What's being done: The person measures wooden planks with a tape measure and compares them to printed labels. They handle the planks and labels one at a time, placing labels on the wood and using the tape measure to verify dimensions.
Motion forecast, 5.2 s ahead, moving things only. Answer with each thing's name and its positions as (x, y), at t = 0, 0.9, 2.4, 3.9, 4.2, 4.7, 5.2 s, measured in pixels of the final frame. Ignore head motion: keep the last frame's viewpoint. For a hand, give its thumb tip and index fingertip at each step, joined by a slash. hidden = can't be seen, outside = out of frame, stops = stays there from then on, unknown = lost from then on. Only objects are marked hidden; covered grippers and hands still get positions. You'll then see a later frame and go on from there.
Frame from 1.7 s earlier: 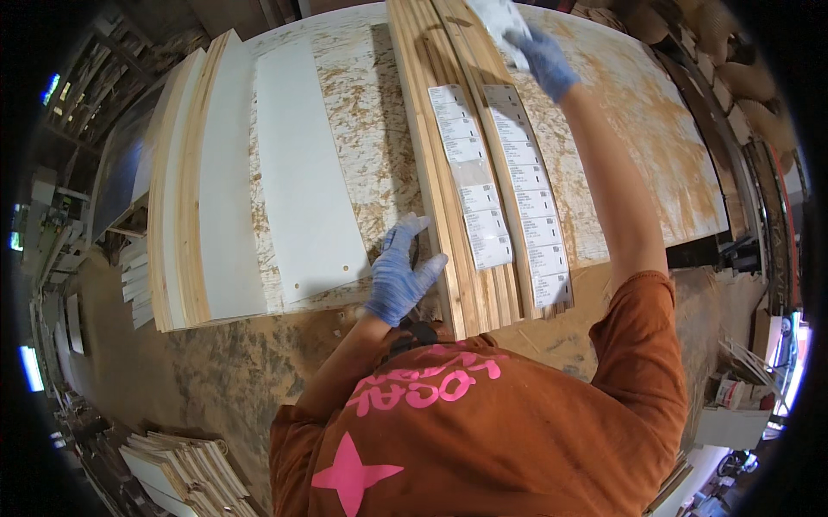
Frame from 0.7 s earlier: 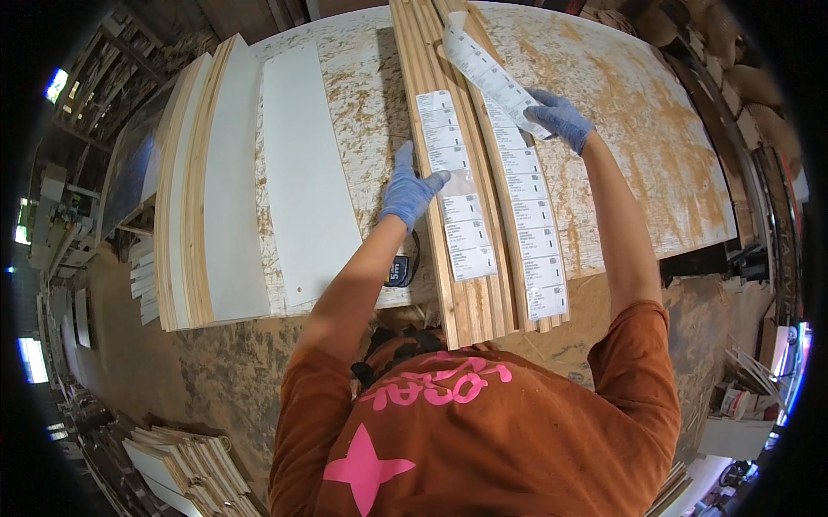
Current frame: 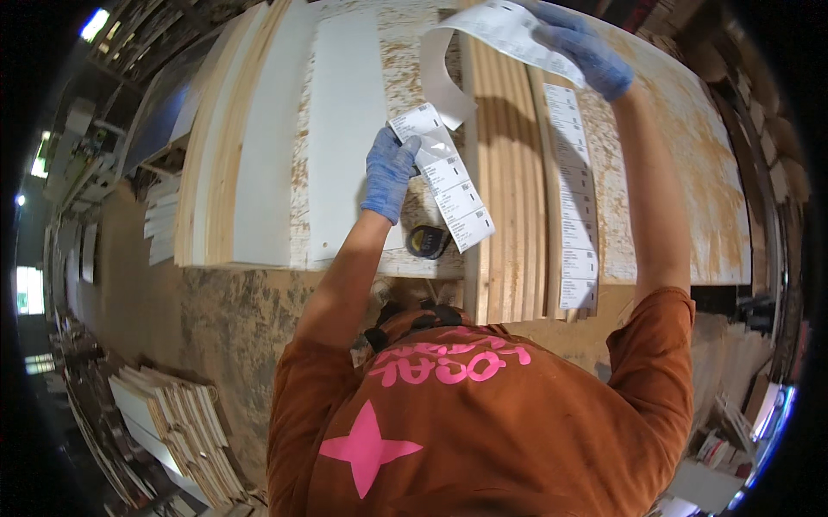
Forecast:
short strip of printed labels: (440, 168) (302, 141) (269, 129) (259, 183) (266, 177) (269, 159) (268, 154)
long curling strip of printed labels: (476, 23) (505, 73) stops
blue and yellow tape measure: (427, 242) (427, 242) (315, 146) (309, 167) (305, 173) (314, 202) (318, 200)
left hand: (419, 139)/(414, 128) (289, 117)/(286, 105) (276, 119)/(284, 107) (295, 152)/(303, 158) (291, 162)/(304, 166) (294, 123)/(294, 129) (289, 121)/(295, 115)
right hand: (540, 38)/(525, 13) (511, 32)/(508, 8) (340, 129)/(335, 108) (286, 167)/(283, 151) (282, 169)/(269, 160) (332, 179)/(339, 166) (317, 208)/(334, 185)

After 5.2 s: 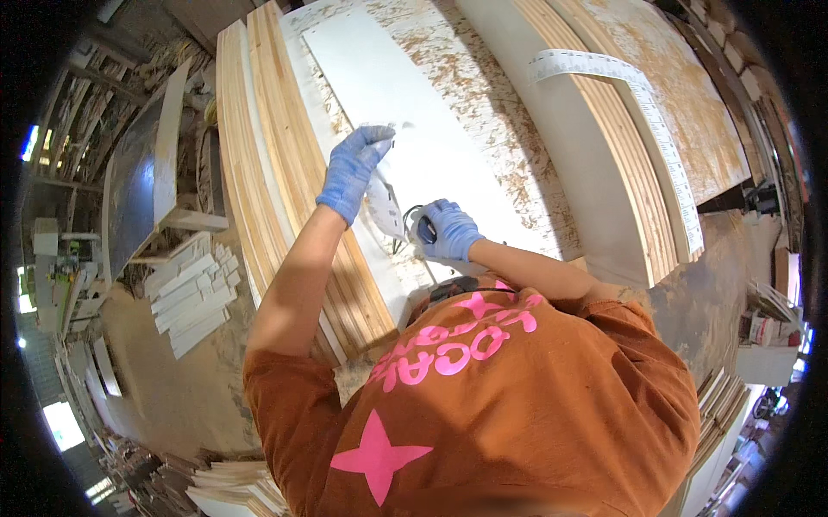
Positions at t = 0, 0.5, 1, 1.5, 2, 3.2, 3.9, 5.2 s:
short strip of printed labels: (386, 191) (395, 214) (369, 194) (380, 202) (402, 221) (367, 149) (373, 150) (375, 151)
blue and yellow tape measure: (426, 229) (456, 162) (537, 170) (507, 216) (477, 266) (527, 175) stops
left hand: (388, 143)/(392, 134) (431, 173)/(420, 171) (383, 147)/(374, 157) (397, 149)/(387, 159) (430, 181)/(416, 182) (345, 116)/(344, 121) (349, 116)/(347, 123) (354, 118)/(351, 120)
right hand: (421, 238)/(427, 207) (477, 154)/(467, 137) (547, 153)/(542, 157) (527, 198)/(494, 215) (476, 233)/(450, 243) (509, 173)/(516, 168) stops

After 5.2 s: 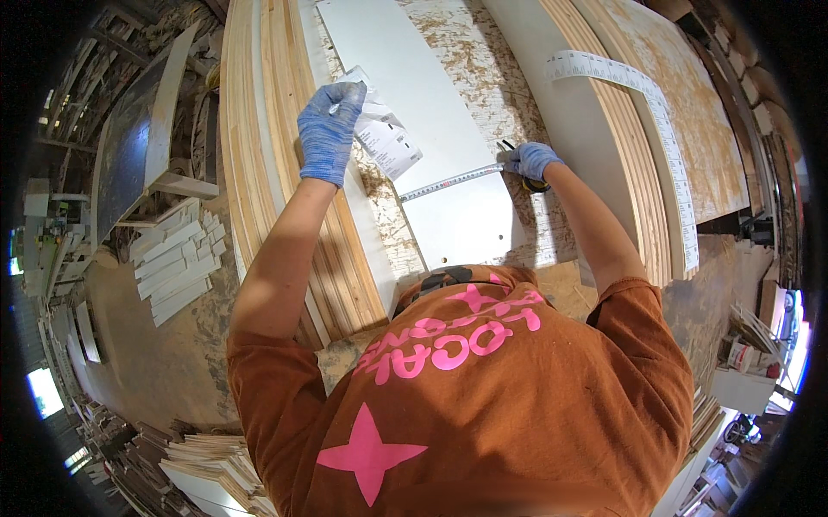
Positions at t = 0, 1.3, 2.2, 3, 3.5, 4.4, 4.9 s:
short strip of printed labels: (379, 127) (391, 130) (373, 91) (421, 79) (441, 84) (494, 106) (501, 122)
left hand: (361, 90)/(357, 93) (371, 96)/(371, 85) (385, 105)/(341, 49) (420, 146)/(440, 111) (426, 157)/(467, 134) (454, 172)/(486, 138) (484, 165)/(500, 118)
right hand: (507, 167)/(514, 163) (507, 173)/(510, 165) (524, 159)/(526, 159) (489, 85)/(445, 81) (467, 93)/(450, 87) (533, 146)/(509, 123) (665, 139)/(656, 114)

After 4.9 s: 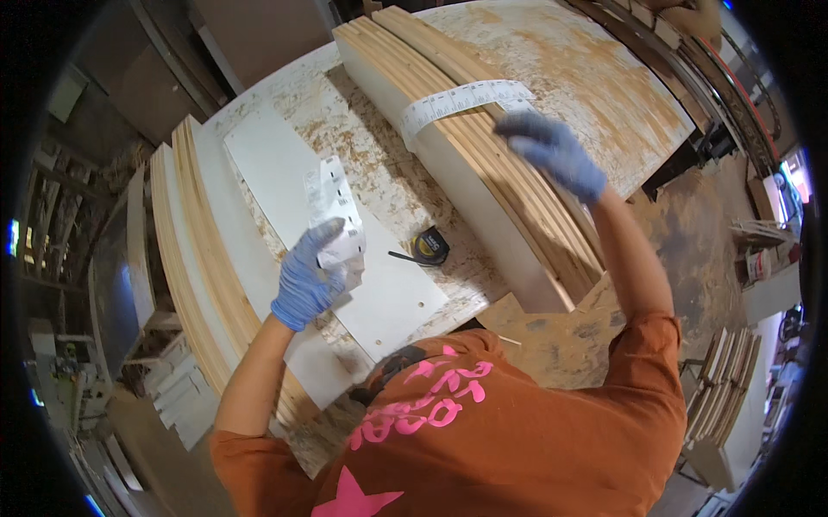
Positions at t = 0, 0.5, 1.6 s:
short strip of printed labels: (339, 226) (428, 250) (453, 184)
long curling strip of printed labels: (461, 96) (461, 96) (522, 200)
left hand: (340, 268)/(335, 224) (400, 228)/(398, 210) (455, 150)/(430, 141)
right hand: (506, 146)/(495, 123) (519, 89)/(516, 83) (609, 229)/(602, 220)

